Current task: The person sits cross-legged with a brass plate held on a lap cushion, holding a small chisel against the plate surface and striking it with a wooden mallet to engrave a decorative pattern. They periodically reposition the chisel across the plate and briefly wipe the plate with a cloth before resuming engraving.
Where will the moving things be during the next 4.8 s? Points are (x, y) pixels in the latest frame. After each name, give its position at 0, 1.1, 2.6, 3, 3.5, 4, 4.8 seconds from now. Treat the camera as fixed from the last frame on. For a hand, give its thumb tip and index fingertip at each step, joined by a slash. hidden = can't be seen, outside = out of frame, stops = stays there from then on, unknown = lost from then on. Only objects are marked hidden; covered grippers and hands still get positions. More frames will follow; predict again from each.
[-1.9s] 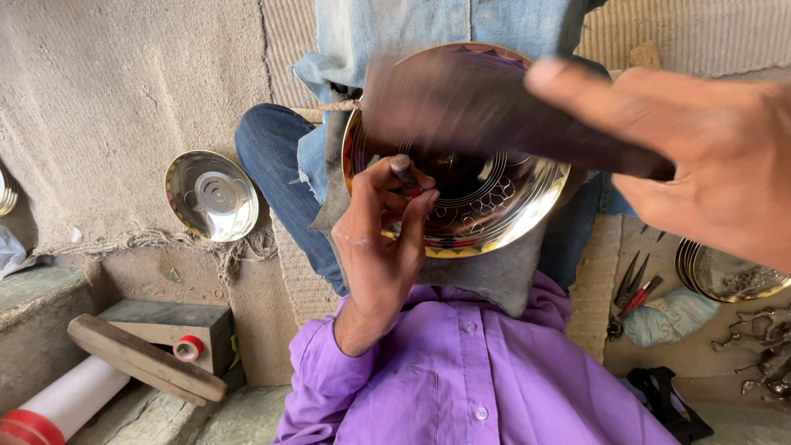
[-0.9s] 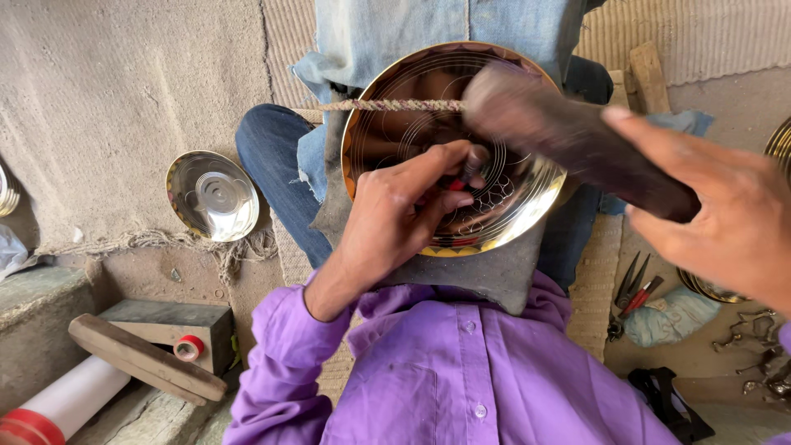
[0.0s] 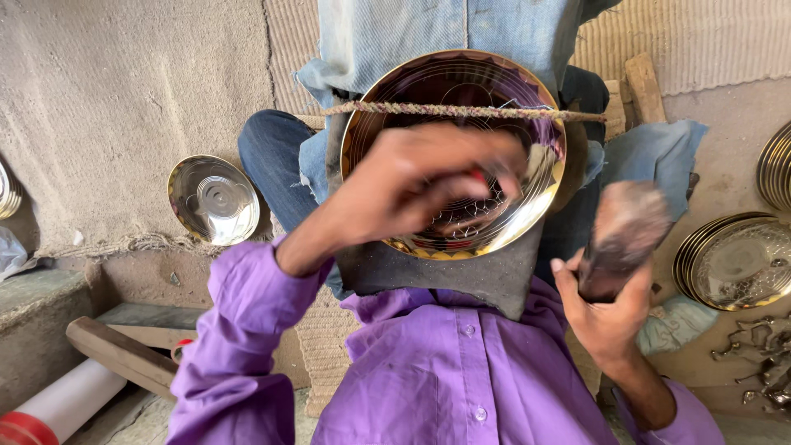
dark wooden mallet: (622, 241) (671, 203) (587, 100) (703, 77) (685, 172) (617, 277) (591, 170)
small chisel with red band: (492, 173) (511, 161) (450, 166) (463, 164) (529, 193) (535, 248) (495, 182)
left hand: (472, 203)/(514, 177) (510, 189)/(522, 128) (468, 185)/(446, 140) (479, 187)/(462, 142) (509, 213)/(549, 167) (505, 247)/(574, 244) (478, 200)/(496, 150)
right hand: (564, 264)/(627, 232) (574, 252)/(618, 219) (673, 165)/(611, 77) (681, 154)/(688, 102) (653, 244)/(695, 173) (599, 278)/(644, 278) (641, 226)/(642, 144)

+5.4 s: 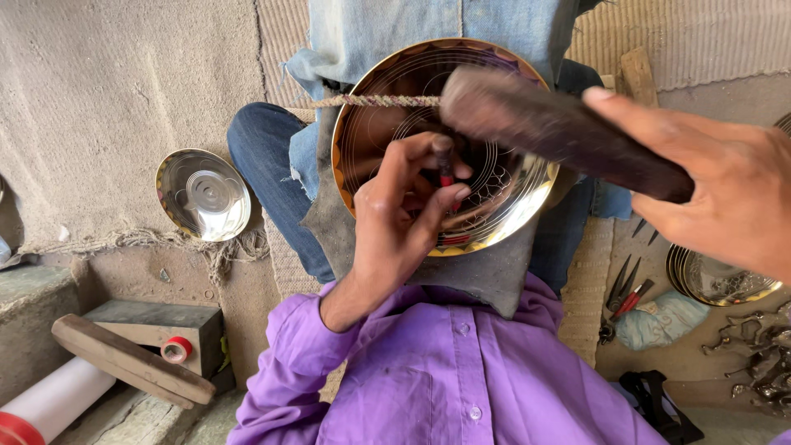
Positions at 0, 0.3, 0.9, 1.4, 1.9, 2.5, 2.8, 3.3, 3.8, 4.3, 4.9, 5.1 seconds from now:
dark wooden mallet: (562, 132) (737, 115) (606, 236) (625, 315) (629, 237) (559, 149) (525, 120) (521, 95) (539, 137) (603, 214) (607, 258) (593, 225)
small chisel with red band: (445, 163) (475, 170) (520, 220) (514, 261) (510, 226) (452, 176) (419, 183) (393, 188) (419, 179) (495, 203) (498, 227) (485, 206)
left hand: (459, 192)/(445, 143) (478, 200)/(481, 146) (494, 237)/(549, 203) (486, 260)/(552, 266) (483, 240)/(542, 212) (452, 199)/(455, 147) (434, 199)/(414, 165) (422, 199)/(388, 178) (437, 196)/(413, 159) (482, 229)/(515, 175) (476, 244)/(528, 212) (468, 226)/(507, 177)
right hand: (640, 181)/(603, 99) (661, 191)/(683, 173) (605, 270)/(642, 233) (581, 277)/(614, 279) (583, 263)/(634, 239) (626, 209)/(600, 125) (634, 166)/(560, 84) (635, 129)/(550, 66) (650, 165)/(557, 94) (581, 262)/(635, 203) (584, 285)/(630, 260) (587, 263)/(617, 215)

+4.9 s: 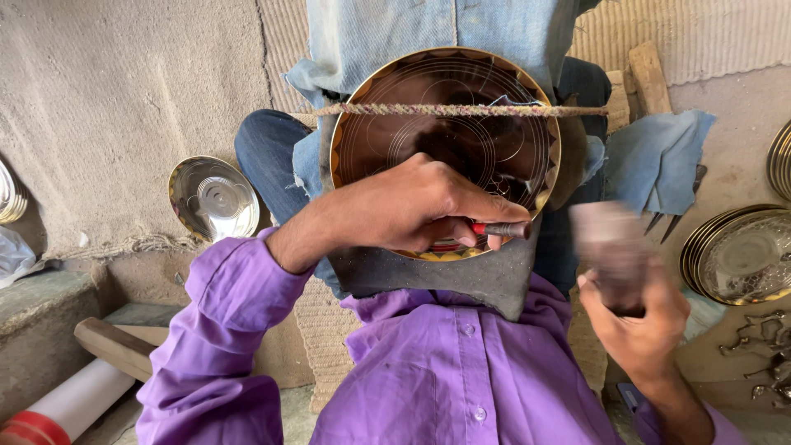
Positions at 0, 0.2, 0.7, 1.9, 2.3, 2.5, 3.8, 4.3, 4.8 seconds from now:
dark wooden mallet: (614, 257) (598, 224) (518, 125) (579, 185) (680, 248) (635, 282) (512, 105) (548, 131) (579, 185)
small chisel with red band: (498, 229) (485, 208) (412, 183) (475, 187) (502, 230) (502, 244) (388, 176) (434, 170) (480, 191)
left hand: (477, 246)/(528, 214) (468, 228)/(506, 179) (429, 200)/(404, 163) (464, 210)/(487, 160) (475, 242)/(534, 219) (476, 252)/(536, 235) (417, 188)/(379, 163) (444, 188)/(435, 141) (457, 211)/(497, 162)
right hand: (591, 285)/(637, 260) (593, 262)/(623, 214) (610, 173)/(553, 90) (625, 237)/(619, 162) (600, 273)/(670, 248) (594, 280)/(675, 272) (614, 140)/(551, 63) (640, 161)/(571, 79) (609, 242)/(647, 153)

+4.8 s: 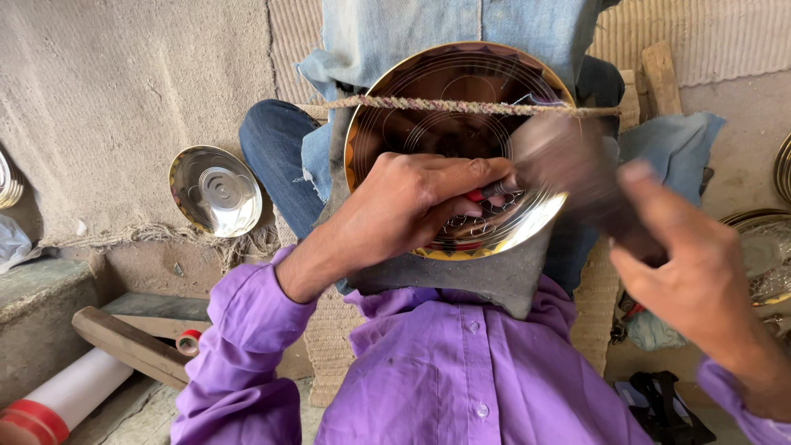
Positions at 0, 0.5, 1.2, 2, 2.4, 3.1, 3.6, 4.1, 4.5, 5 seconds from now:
dark wooden mallet: (587, 185) (623, 236) (596, 216) (604, 123) (627, 146) (668, 110) (704, 98) (645, 208) (667, 113) (678, 190)
small chisel with red band: (489, 190) (507, 221) (496, 199) (426, 134) (429, 143) (426, 161) (434, 164) (481, 179) (439, 161) (471, 176)
left hand: (465, 210)/(508, 161) (477, 231)/(541, 208) (450, 216)/(518, 178) (441, 160)/(440, 117) (440, 155)/(439, 119) (443, 167)/(434, 137) (454, 185)/(442, 142) (477, 202)/(496, 143) (453, 180)/(445, 137) (478, 204)/(482, 146)
right hand: (614, 243)/(658, 156) (594, 269)/(658, 233) (593, 248)/(648, 212) (566, 200)/(635, 113) (553, 223)/(611, 160) (558, 191)/(623, 143) (579, 180)/(668, 133) (567, 249)/(603, 227) (555, 198)/(621, 160) (573, 216)/(629, 188)

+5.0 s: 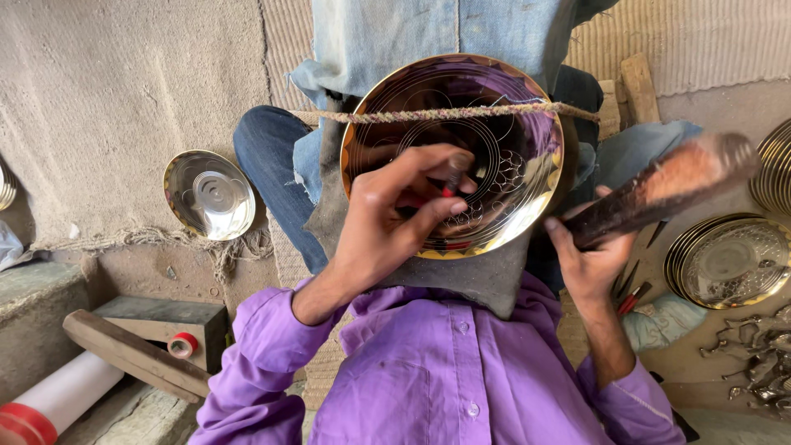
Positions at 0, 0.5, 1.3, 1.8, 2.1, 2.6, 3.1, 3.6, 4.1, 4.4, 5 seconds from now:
dark wooden mallet: (653, 194) (673, 237) (639, 244) (567, 204) (599, 157) (547, 141) (553, 76) (505, 136) (522, 123) (534, 155) (626, 189)
small chisel with red band: (452, 179) (502, 220) (506, 227) (479, 201) (467, 193) (385, 204) (385, 203) (406, 192) (430, 187) (438, 190) (485, 209)
left hand: (460, 206)/(462, 151) (488, 242)/(527, 194) (484, 247)/(534, 212) (466, 223)/(491, 171) (459, 218)/(472, 163) (418, 209)/(384, 181) (413, 209)/(376, 189) (426, 208)/(397, 175) (438, 212)/(424, 166) (445, 214)/(442, 166) (466, 234)/(500, 185)
right hand: (555, 219)/(607, 193) (582, 269)/(626, 253) (586, 278)/(632, 243) (600, 252)/(629, 178) (605, 233)/(634, 142) (578, 210)/(584, 120) (579, 159)/(568, 43) (605, 165)/(527, 106) (603, 183)/(549, 90) (614, 199)/(562, 117) (610, 251)/(657, 189)

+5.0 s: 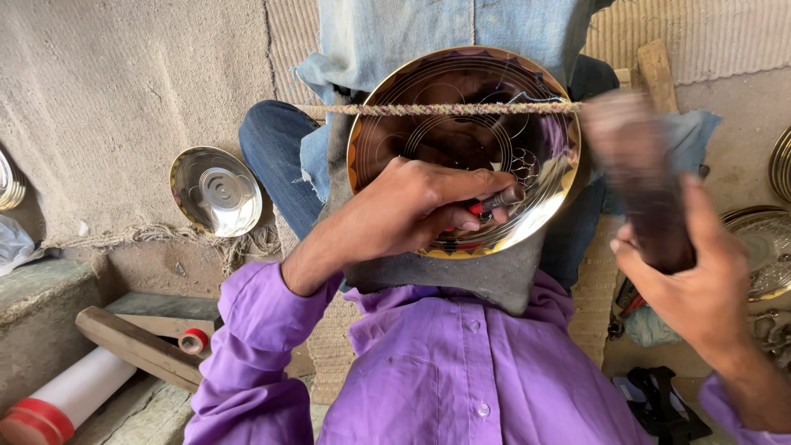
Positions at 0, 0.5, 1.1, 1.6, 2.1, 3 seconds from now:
dark wooden mallet: (639, 179) (578, 171) (520, 139) (534, 119) (550, 143) (615, 230)
small chisel with red band: (494, 201) (467, 182) (407, 189) (415, 188) (446, 186) (510, 204)
left hand: (474, 228)/(510, 177) (460, 208)/(475, 153) (429, 203)/(403, 170) (441, 202)/(410, 175) (460, 204)/(443, 160) (491, 238)/(535, 196)
right hand: (621, 244)/(672, 179) (622, 229)/(619, 146) (629, 162)/(545, 98) (639, 140)/(566, 72) (646, 161)/(577, 83) (589, 280)/(637, 220)

